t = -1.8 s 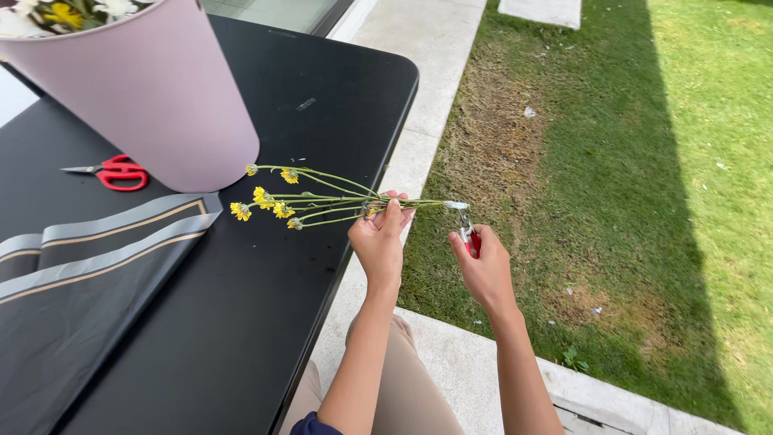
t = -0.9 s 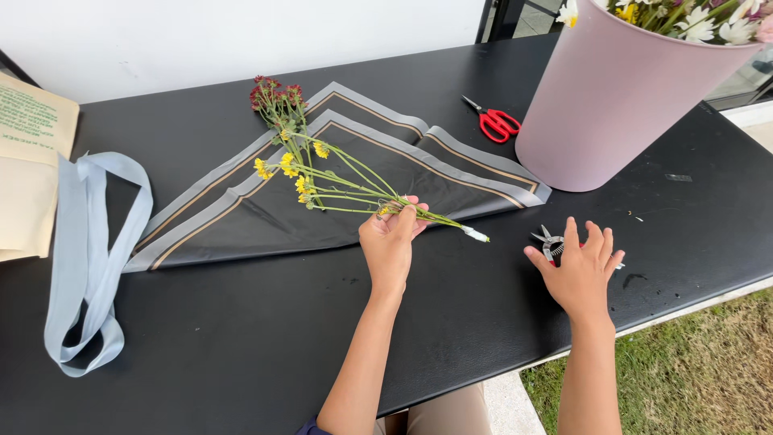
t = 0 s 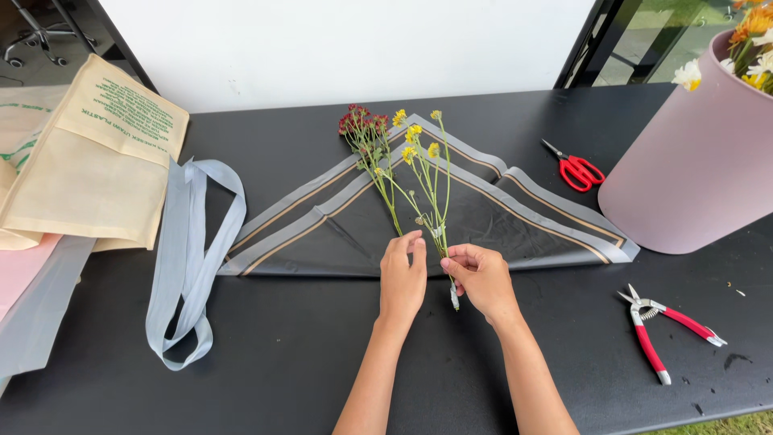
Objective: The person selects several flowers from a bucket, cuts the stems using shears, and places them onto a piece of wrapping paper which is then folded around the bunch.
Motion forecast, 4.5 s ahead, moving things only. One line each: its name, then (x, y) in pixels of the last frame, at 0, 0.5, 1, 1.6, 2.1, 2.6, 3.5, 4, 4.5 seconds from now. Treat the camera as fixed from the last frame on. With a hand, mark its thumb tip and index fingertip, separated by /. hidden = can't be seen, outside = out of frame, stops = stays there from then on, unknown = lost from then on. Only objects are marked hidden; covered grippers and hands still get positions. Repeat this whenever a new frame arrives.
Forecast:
yellow flower sprig: (431, 199) (416, 156) (402, 166) (403, 167) (404, 165) (403, 163) (413, 167) stops
left hand: (418, 240)/(418, 233) (411, 248)/(380, 226) (398, 256)/(383, 232) (396, 237)/(386, 229) (401, 235)/(392, 228) (406, 232)/(397, 214) (510, 238)/(513, 232) (699, 274)/(710, 267) outside
right hand: (445, 264)/(444, 256) (418, 200)/(417, 198) (404, 195)/(402, 204) (402, 203)/(408, 202) (405, 207)/(408, 210) (412, 202)/(413, 204) (519, 231)/(507, 225) (731, 283)/(716, 270) outside

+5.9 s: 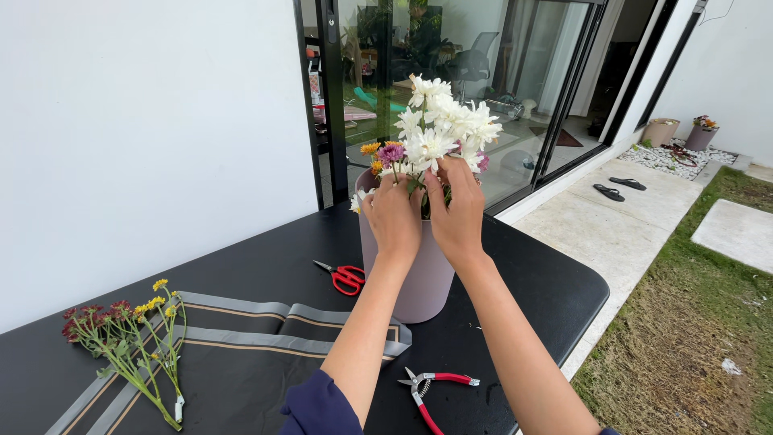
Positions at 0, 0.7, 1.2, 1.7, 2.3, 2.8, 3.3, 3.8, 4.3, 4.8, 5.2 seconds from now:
white flower sprig: (442, 143) (495, 126) (487, 113) (322, 194) (401, 411) outside outside outside outside outside outside
left hand: (418, 191)/(415, 188) (411, 184)/(420, 169) (392, 201)/(369, 166) (420, 225)/(404, 181) (463, 413)/(464, 409) outside outside outside outside outside outside
right hand: (432, 171)/(433, 171) (441, 195)/(438, 191) (446, 187)/(442, 186) (423, 198)/(417, 192) (477, 426)/(474, 414) outside outside outside outside outside outside

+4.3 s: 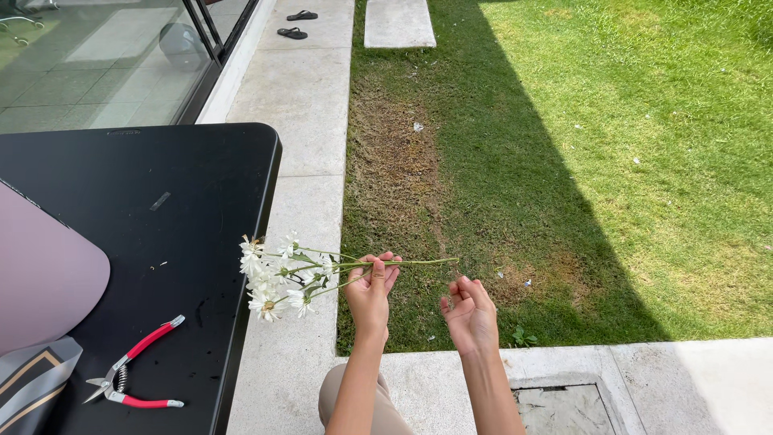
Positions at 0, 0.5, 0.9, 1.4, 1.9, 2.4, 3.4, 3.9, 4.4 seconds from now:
red-handled pruning shears: (126, 378) (126, 378) (126, 378) (126, 378) (126, 378) (135, 375) (387, 302) (436, 291) (440, 292)
white flower sprig: (326, 269) (328, 268) (316, 272) (102, 401) outside outside (192, 337) (286, 289) (296, 289)
left hand: (377, 260)/(378, 262) (379, 259)/(380, 261) (368, 261)/(370, 263) (177, 345)/(182, 345) outside outside (258, 304)/(260, 304) (343, 274)/(343, 275) (352, 275)/(352, 275)
right hand: (464, 279)/(474, 282) (463, 281)/(473, 283) (459, 278)/(467, 267) (314, 285)/(315, 268) (109, 424)/(103, 343) (136, 406)/(133, 356) (377, 318)/(370, 304) (427, 304)/(420, 300) (431, 307)/(424, 304)

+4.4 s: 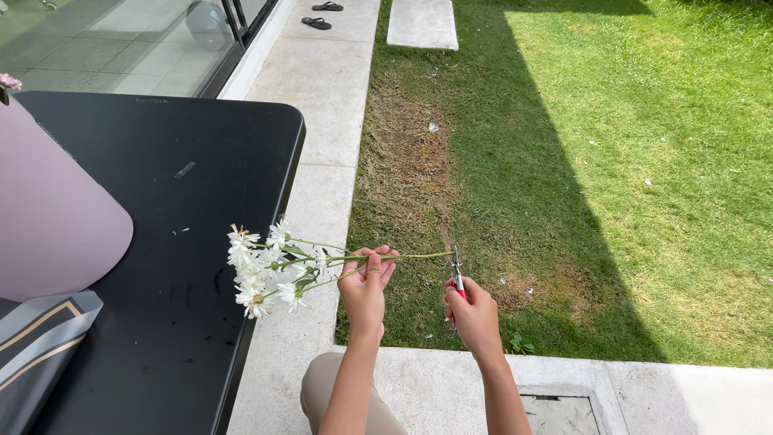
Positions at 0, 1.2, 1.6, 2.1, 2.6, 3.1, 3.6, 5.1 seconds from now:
red-handled pruning shears: (458, 280) (399, 266) (215, 292) (170, 328) stops
white flower sprig: (320, 262) (217, 292) outside outside outside outside outside outside
left hand: (375, 255)/(375, 255) (280, 265)/(282, 265) (19, 426)/(33, 419) outside outside outside outside outside
right hand: (450, 293)/(441, 290) (378, 274)/(392, 267) (183, 332)/(198, 291) (106, 377)/(107, 335) outside outside outside outside

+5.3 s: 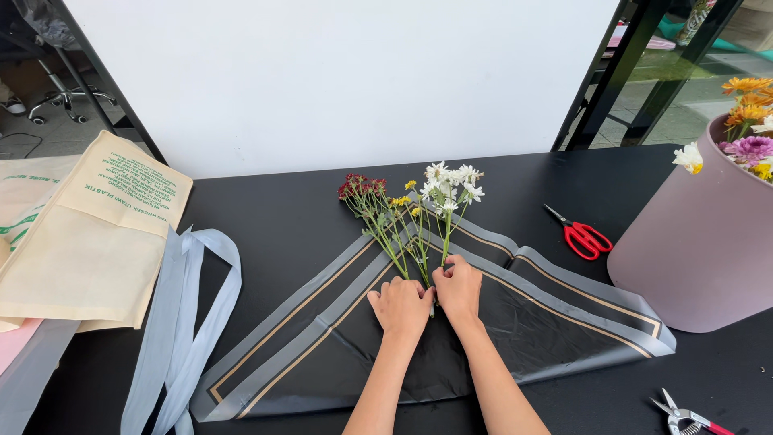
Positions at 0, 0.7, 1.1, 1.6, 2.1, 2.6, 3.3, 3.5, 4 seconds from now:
purple-pink flower stem: (751, 150) (751, 150) (751, 150) (751, 150) (751, 150) (751, 150) (751, 150) (751, 150) outside
dark red flower sprig: (377, 222) (380, 224) (387, 224) (387, 225) (388, 225) stops
left hand: (432, 292)/(423, 305) (437, 296)/(419, 274) (436, 298)/(427, 275) (433, 295)/(423, 273) (432, 302)/(422, 275) (446, 292)/(457, 280) outside outside outside
right hand: (444, 271)/(446, 265) (441, 276)/(445, 269) (445, 275)/(449, 268) (437, 275)/(444, 270) (434, 280)/(443, 272) (465, 290)/(458, 286) outside outside outside

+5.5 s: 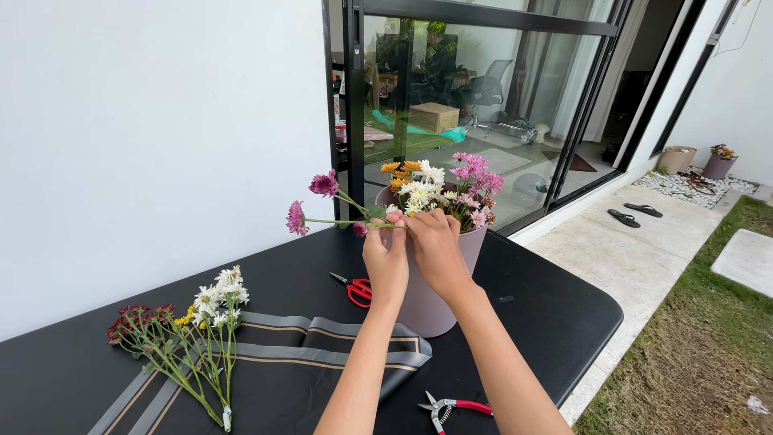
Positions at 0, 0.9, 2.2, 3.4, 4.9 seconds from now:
purple-pink flower stem: (360, 221) (335, 307) outside outside outside
left hand: (403, 221)/(403, 215) (406, 305)/(394, 290) outside outside (315, 421)/(307, 425)
right hand: (411, 231)/(399, 229) (434, 302)/(423, 297) outside outside outside/(444, 407)

